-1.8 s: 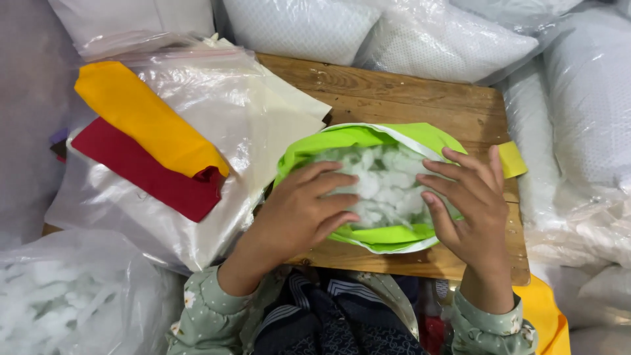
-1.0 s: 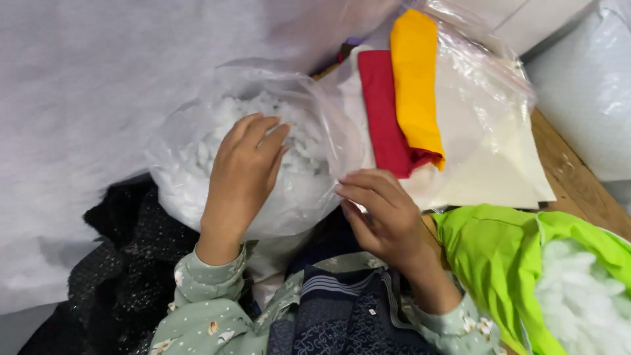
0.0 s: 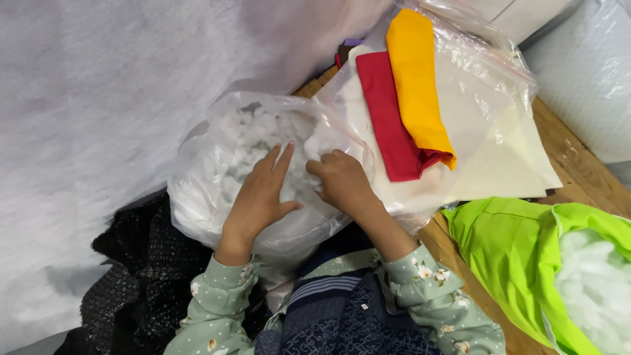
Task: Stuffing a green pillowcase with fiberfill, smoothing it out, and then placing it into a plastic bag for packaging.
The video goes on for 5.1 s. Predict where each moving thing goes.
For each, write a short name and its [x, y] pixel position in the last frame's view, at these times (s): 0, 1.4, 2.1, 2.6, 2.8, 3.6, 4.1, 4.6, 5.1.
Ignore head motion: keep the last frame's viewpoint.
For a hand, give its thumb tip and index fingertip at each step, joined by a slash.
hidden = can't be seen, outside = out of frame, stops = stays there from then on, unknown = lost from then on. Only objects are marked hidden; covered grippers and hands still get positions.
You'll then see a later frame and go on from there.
green pillowcase: [547, 268] [547, 268] [547, 268] [559, 296] [557, 294] outside outside outside outside
handful of white fiberfill: [301, 177] [609, 318] outside [589, 311] [589, 300] outside [614, 280] outside [610, 289]
left hand: [300, 207]/[291, 144] [598, 342]/outside [628, 309]/outside [586, 305]/outside [566, 268]/[582, 271] [593, 235]/outside [587, 249]/[610, 253] outside [575, 262]/[587, 267]
right hand: [321, 183]/[309, 171] [597, 320]/[624, 322] outside [595, 320]/[592, 293] outside/[628, 295] outside outside outside outside

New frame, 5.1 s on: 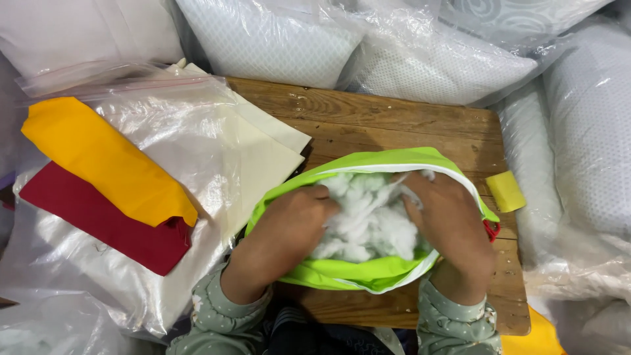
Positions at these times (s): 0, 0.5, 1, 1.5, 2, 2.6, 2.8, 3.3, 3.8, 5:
green pillowcase: [370, 219] [380, 217] [367, 218] [364, 211] [367, 213] [361, 220] [362, 227] [368, 247] [364, 248] [378, 243]
handful of white fiberfill: [365, 219] [375, 218] [365, 231] [376, 205] [358, 218] [341, 218] [346, 222] [334, 236] [345, 242] [377, 237]
left hand: [321, 227]/[333, 222] [338, 251]/[342, 204] [365, 269]/[373, 193] [342, 240]/[347, 183] [342, 217]/[342, 221] [283, 180]/[277, 171] [305, 202]/[307, 173] [278, 220]/[275, 198] [284, 266]/[255, 205] [244, 244]/[264, 229]
right hand: [403, 200]/[398, 181] [439, 228]/[442, 223] [389, 234]/[355, 202] [410, 210]/[409, 181] [363, 201]/[354, 200] [393, 227]/[385, 222] [338, 241]/[338, 241] [343, 256]/[342, 235] [385, 257]/[385, 241] [311, 294]/[297, 278]

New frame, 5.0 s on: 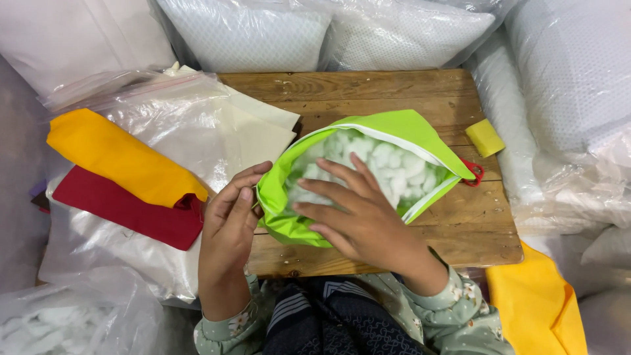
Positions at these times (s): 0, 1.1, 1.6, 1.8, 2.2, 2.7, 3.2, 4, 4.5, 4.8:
green pillowcase: [360, 176] [350, 187] [334, 179] [342, 157] [355, 152] [392, 94] [348, 169] [346, 180] stops
handful of white fiberfill: [360, 173] [343, 197] hidden hidden hidden hidden hidden hidden hidden hidden
left hand: [249, 191]/[264, 178] [246, 194]/[238, 186] [194, 138]/[214, 135] [180, 106]/[221, 102] [202, 96]/[229, 79] [165, 71]/[186, 81] [252, 246]/[254, 243] [253, 262]/[253, 255] [260, 273]/[262, 263] [268, 276]/[257, 274]
right hand: [310, 226]/[295, 210] [456, 187]/[445, 161] [482, 143]/[460, 123] [517, 88]/[500, 70] [526, 73]/[518, 71] outside/[624, 65] [453, 231]/[467, 227] [430, 258]/[428, 253] [401, 262]/[407, 259] [280, 290]/[281, 278]

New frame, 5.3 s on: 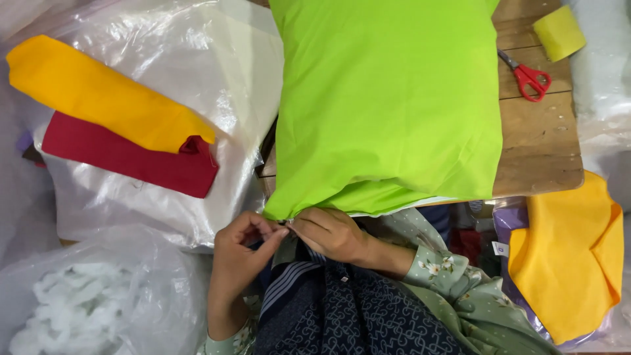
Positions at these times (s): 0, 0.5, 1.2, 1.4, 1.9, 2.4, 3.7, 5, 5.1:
green pillowcase: [387, 99] [387, 99] [379, 98] [376, 98] [382, 104] [389, 113] [378, 124] [385, 31] [374, 74]
left hand: [287, 232]/[270, 235] [283, 208]/[288, 229] [263, 212]/[257, 236] [256, 212]/[252, 236] [257, 206]/[257, 228] [260, 203]/[259, 224] [353, 118]/[342, 76] [242, 166]/[296, 146] [272, 173]/[286, 153]
right hand: [291, 221]/[288, 224] [295, 224]/[293, 222] [334, 213]/[331, 212] [375, 214]/[369, 215] [455, 233]/[454, 234] [496, 225]/[483, 228] [403, 118]/[407, 80] [516, 104]/[504, 121] [547, 131]/[503, 130]

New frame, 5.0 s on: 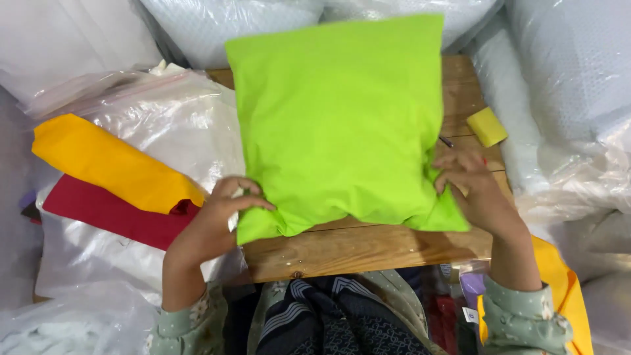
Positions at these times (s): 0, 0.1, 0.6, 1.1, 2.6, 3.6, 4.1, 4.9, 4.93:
green pillowcase: [343, 126] [336, 156] [331, 154] [331, 153] [342, 137] [354, 163] [353, 161] [363, 160] [365, 160]
left hand: [224, 226]/[271, 210] [249, 233]/[263, 216] [328, 174]/[312, 142] [331, 187]/[304, 152] [260, 157]/[259, 149] [338, 168]/[338, 135] [339, 131]/[324, 104] [338, 202]/[321, 166] [337, 202]/[320, 166]
right hand: [450, 181]/[442, 195] [479, 204]/[446, 202] [329, 166]/[328, 141] [310, 164]/[298, 142] [396, 147]/[416, 110] [340, 166]/[337, 146] [348, 123]/[349, 101] [459, 219]/[480, 197] [476, 226]/[495, 211]

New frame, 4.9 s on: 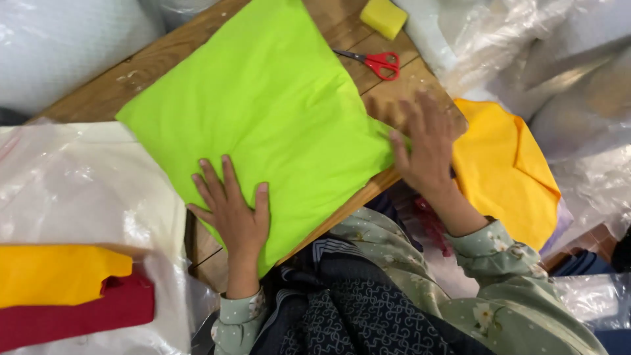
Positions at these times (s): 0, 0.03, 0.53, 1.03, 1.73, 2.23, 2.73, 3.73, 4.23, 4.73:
green pillowcase: [264, 128] [267, 126] [262, 123] [239, 129] [220, 144] [234, 138] [232, 144] [167, 184] stops
yellow cleaning cloth: [505, 173] [505, 173] [503, 171] [439, 146] [298, 91] [215, 166] [188, 155] [168, 194] [217, 208] outside
left hand: [265, 184]/[226, 157] [264, 184]/[225, 158] [264, 181]/[223, 158] [299, 166]/[274, 136] [299, 157]/[281, 131] [304, 163]/[292, 145] [307, 164]/[290, 141] [194, 183]/[184, 141] [224, 235]/[217, 209] [19, 261]/[7, 242]
right hand: [391, 134]/[401, 101] [410, 132]/[421, 107] [477, 173]/[486, 167] unknown

